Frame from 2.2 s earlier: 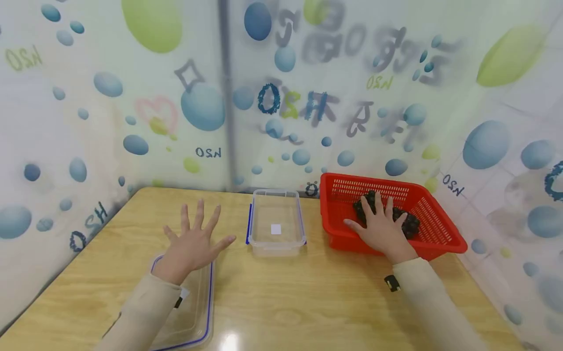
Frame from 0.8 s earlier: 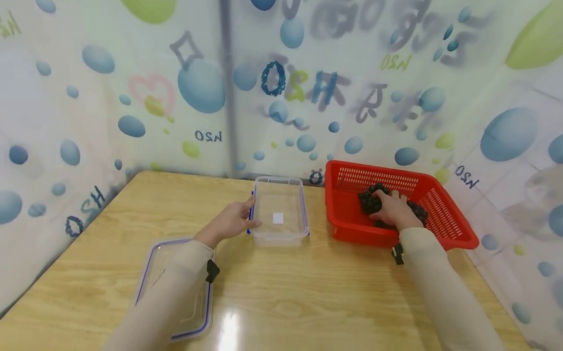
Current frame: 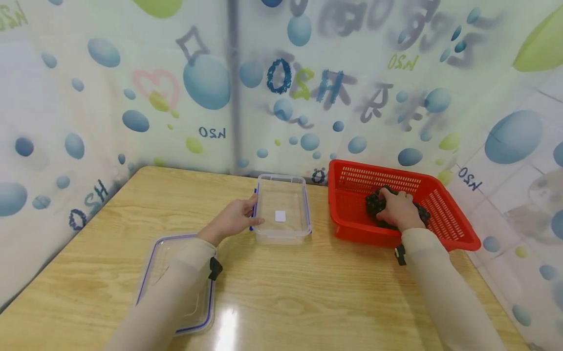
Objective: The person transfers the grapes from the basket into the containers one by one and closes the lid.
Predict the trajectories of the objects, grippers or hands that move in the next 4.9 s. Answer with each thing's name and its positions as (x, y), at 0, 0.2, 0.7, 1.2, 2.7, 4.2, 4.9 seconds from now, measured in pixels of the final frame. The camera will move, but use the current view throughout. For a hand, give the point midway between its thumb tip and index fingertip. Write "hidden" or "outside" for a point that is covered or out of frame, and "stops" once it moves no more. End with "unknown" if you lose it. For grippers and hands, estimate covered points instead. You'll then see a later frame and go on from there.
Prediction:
bunch of dark grapes: (381, 205) (383, 204) (378, 176) (315, 162) (278, 195) (304, 191) (304, 191)
bunch of dark grapes: (421, 215) (421, 215) (421, 215) (421, 215) (421, 215) (421, 215) (407, 209)
right hand: (374, 206) (377, 202) (377, 177) (316, 164) (274, 198) (400, 190) (402, 215)

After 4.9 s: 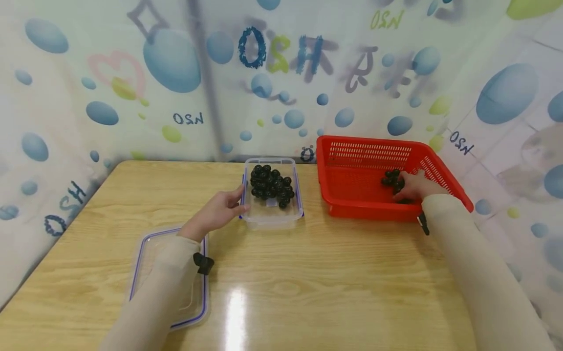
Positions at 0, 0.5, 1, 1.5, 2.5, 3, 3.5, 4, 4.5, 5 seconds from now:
bunch of dark grapes: (397, 183) (395, 184) (397, 182) (381, 148) (281, 189) (267, 198) stops
left hand: (242, 194) (242, 194) (241, 194) (242, 194) (241, 195) (242, 194) (242, 194) (242, 194) (218, 191) (124, 271)
right hand: (392, 190) (393, 193) (393, 186) (377, 153) (269, 192) (263, 201) (269, 200) (270, 202) (258, 200) (208, 252)

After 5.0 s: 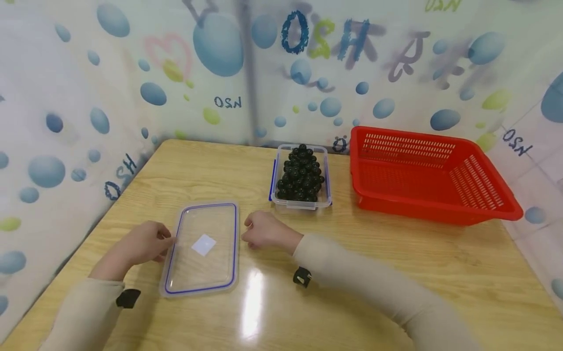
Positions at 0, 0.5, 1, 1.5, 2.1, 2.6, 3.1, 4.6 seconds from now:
clear plastic lid with blue trim: (204, 247) (210, 221) (296, 160) (302, 165) (314, 116) (304, 164) (300, 169) (302, 174)
left hand: (168, 239) (175, 213) (260, 156) (268, 159) (265, 125) (271, 150) (276, 154) (277, 163)
right hand: (240, 231) (243, 210) (321, 151) (327, 159) (348, 118) (329, 160) (323, 163) (331, 172)

